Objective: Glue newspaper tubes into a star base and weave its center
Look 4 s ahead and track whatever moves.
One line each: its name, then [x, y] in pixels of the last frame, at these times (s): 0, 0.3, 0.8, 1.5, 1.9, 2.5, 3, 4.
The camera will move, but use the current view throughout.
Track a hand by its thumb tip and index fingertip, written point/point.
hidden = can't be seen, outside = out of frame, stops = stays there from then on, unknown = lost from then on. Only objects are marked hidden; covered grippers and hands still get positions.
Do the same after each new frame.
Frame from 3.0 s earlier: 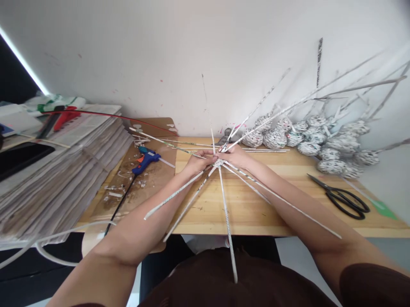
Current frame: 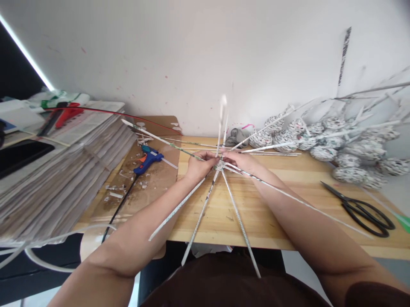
right hand: [220, 153]/[222, 160] [220, 155]/[222, 158] [221, 158]/[223, 158] [221, 157]/[222, 158] [221, 159]/[221, 159] [222, 159]/[223, 160] [220, 161]/[219, 161] [224, 161]/[223, 162]

